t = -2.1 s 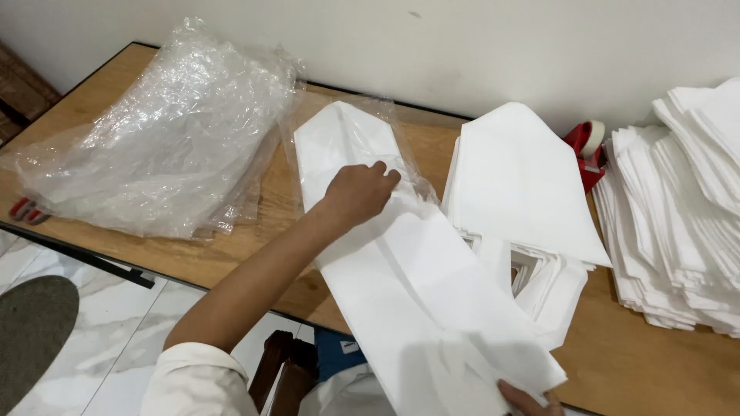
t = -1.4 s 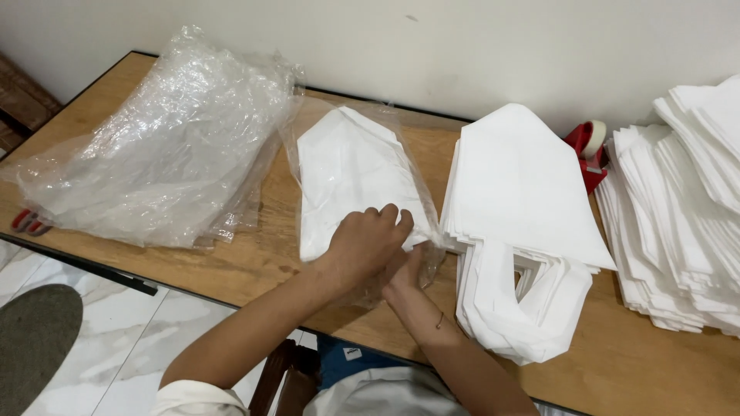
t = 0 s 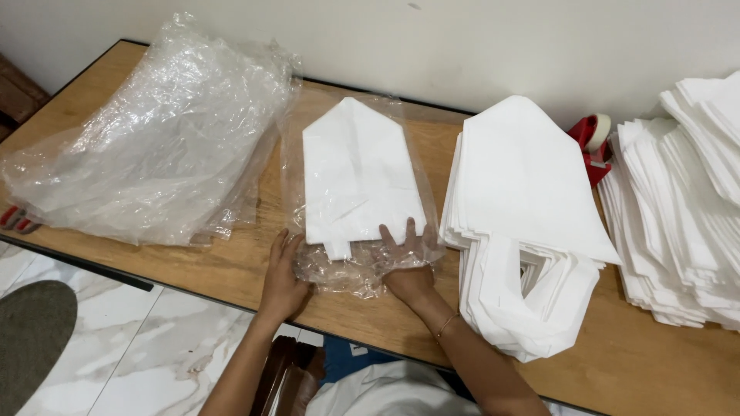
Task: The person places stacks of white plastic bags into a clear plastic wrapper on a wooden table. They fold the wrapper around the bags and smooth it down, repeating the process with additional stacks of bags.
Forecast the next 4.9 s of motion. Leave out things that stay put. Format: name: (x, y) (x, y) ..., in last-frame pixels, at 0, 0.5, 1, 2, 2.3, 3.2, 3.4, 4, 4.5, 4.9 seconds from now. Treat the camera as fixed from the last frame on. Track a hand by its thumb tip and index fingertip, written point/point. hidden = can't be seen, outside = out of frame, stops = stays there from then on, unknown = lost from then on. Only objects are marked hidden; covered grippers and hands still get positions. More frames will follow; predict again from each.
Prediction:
clear plastic wrapper: (358, 192) (355, 187) (361, 191) (347, 192) (343, 188) (346, 188) (346, 187) (346, 187) (353, 200) (356, 204)
bunch of white bags: (361, 176) (356, 169) (364, 180) (341, 176) stops
left hand: (310, 280)/(304, 236) (285, 264)/(290, 231) (290, 259)/(298, 230) (308, 284)/(309, 270) (301, 275)/(305, 254) (322, 287)/(311, 261) (291, 214)/(271, 199) (267, 106)/(254, 102) (255, 98)/(249, 97) (251, 100)/(247, 95)
right hand: (372, 258)/(384, 229) (362, 252)/(373, 222) (363, 288)/(373, 243) (376, 263)/(367, 239) (370, 259)/(371, 230) (370, 256)/(380, 222) (380, 279)/(383, 255) (396, 155)/(363, 157) (383, 97)/(388, 94) (380, 99)/(381, 97)

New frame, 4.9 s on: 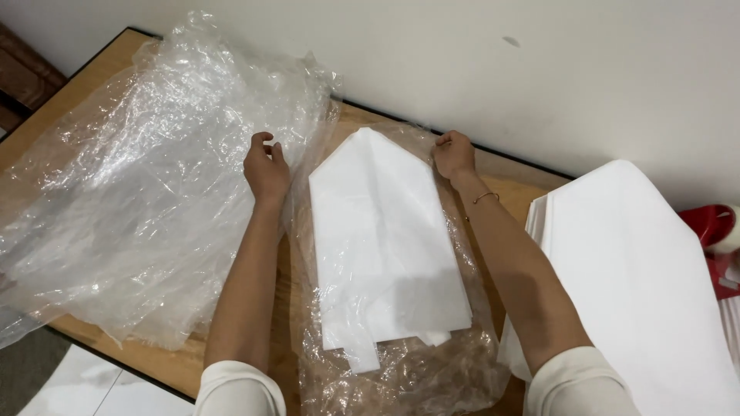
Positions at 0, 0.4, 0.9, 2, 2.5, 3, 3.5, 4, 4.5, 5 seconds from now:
clear plastic wrapper: (390, 266) (392, 267) (394, 283) (395, 302) (391, 300) (396, 308) stops
bunch of white bags: (384, 245) (384, 245) (395, 257) (387, 263) (383, 269) (390, 279) stops
bunch of white bags: (636, 295) (636, 295) (636, 295) (636, 295) (636, 295) (636, 295) (636, 295) (628, 315) (626, 314) (687, 361)
left hand: (275, 147)/(271, 140) (287, 153)/(272, 140) outside/(420, 336) outside outside outside outside outside outside outside
right hand: (436, 147)/(437, 143) (441, 158)/(447, 146) (447, 301)/(437, 274) (390, 398)/(386, 340) (376, 404)/(381, 339) outside outside outside outside outside

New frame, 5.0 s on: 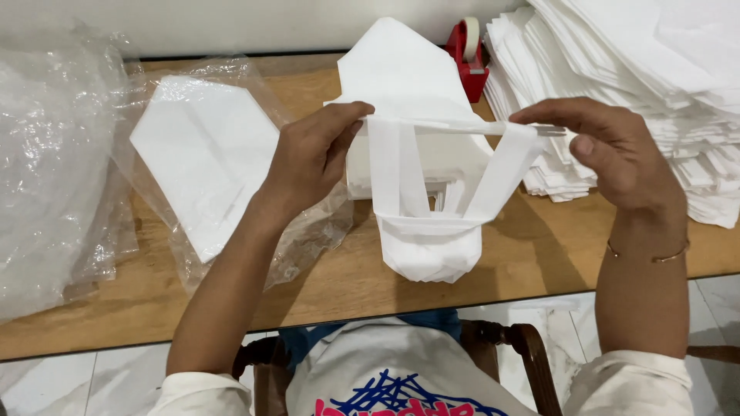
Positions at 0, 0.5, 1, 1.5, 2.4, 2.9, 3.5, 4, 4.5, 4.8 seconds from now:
bunch of white bags: (416, 104) (434, 96) (441, 60) (389, 111) (414, 122) (392, 118) (393, 117) (387, 229) (307, 229) (259, 194)
left hand: (355, 126)/(367, 109) (366, 94)/(368, 62) (464, 172)/(427, 151) (401, 162)/(343, 125) (395, 194)/(352, 124) (399, 155)/(376, 122) (268, 252)/(283, 216) (230, 160)/(238, 157) (246, 153)/(239, 159) (253, 170)/(247, 159)
right hand: (555, 154)/(520, 117) (504, 120)/(502, 99) (484, 128)/(505, 123) (504, 157)/(501, 150) (457, 188)/(478, 135) (404, 210)/(413, 157) (446, 217)/(460, 189) (518, 307)/(525, 312) (391, 328)/(388, 302) (309, 267)/(298, 238)

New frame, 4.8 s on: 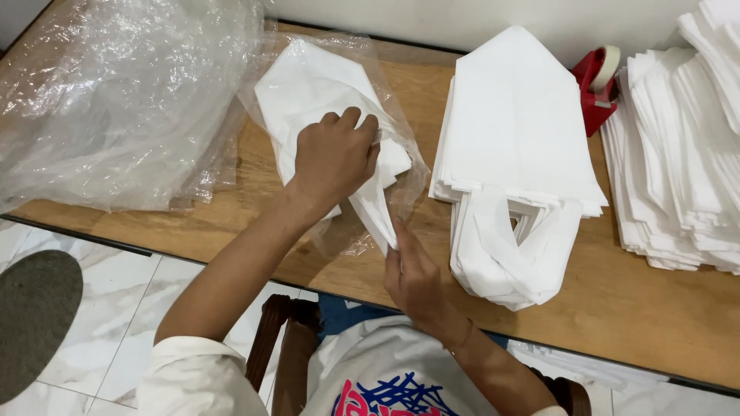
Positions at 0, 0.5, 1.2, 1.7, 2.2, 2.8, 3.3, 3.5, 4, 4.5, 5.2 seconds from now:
clear plastic wrapper: (330, 136) (320, 138) (317, 138) (316, 134) (302, 133) stops
bunch of white bags: (353, 168) (323, 142) (323, 126) (324, 123) (324, 126) (328, 121) (329, 121) (323, 121) stops
left hand: (370, 143)/(367, 131) (358, 186)/(361, 166) (368, 216)/(369, 192) (366, 221)/(371, 191) (351, 241)/(352, 224) (370, 266)/(360, 228) (369, 274)/(362, 233) (367, 277)/(361, 237) (369, 278)/(364, 239) (367, 281)/(360, 251) (367, 281)/(362, 247)
right hand: (392, 248)/(393, 217) (363, 216)/(389, 185) (373, 177)/(385, 155) (371, 180)/(393, 155) (342, 211)/(342, 182) (346, 200)/(342, 179) (352, 192)/(350, 178) (347, 170)/(336, 164) (339, 204)/(320, 176) (291, 214)/(287, 190) (285, 204)/(293, 199)

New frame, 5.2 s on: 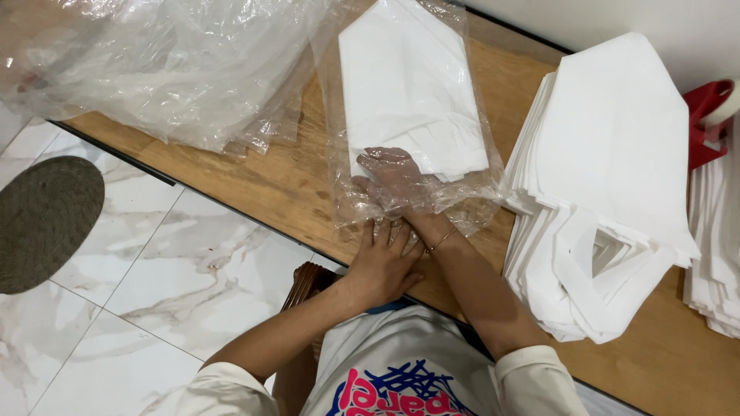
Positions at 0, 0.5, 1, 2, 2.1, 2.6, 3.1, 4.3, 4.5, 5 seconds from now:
left hand: (418, 277)/(422, 241) (418, 277)/(421, 240) (413, 276)/(421, 237) (345, 111)/(338, 106) (342, 112)/(335, 107) (329, 115)/(326, 116) (320, 112)/(323, 117) (322, 112)/(327, 127) stops
right hand: (350, 176)/(355, 171) (354, 162)/(358, 158) (361, 175)/(369, 158) (377, 150)/(377, 147) (376, 153)/(378, 150) (373, 157)/(384, 146) (396, 141)/(401, 141) (359, 157)/(369, 152) (379, 149)/(381, 147) (405, 144)/(394, 145)

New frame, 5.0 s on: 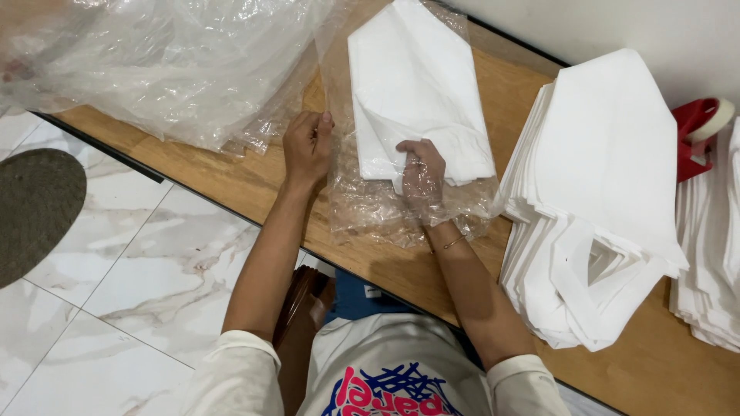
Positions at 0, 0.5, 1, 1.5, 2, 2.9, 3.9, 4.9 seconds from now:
left hand: (326, 112)/(333, 130) (327, 112)/(333, 131) (326, 113)/(337, 132) (326, 112)/(337, 131) (332, 114)/(338, 132) (339, 115)/(337, 121) (349, 117)/(341, 106) (347, 130)/(345, 119)
right hand: (409, 149)/(398, 150) (375, 168)/(385, 150) (387, 177)/(386, 164) (406, 149)/(413, 135) (400, 149)/(402, 147) (390, 170)/(408, 140) (379, 186)/(382, 159) (391, 200)/(399, 153)

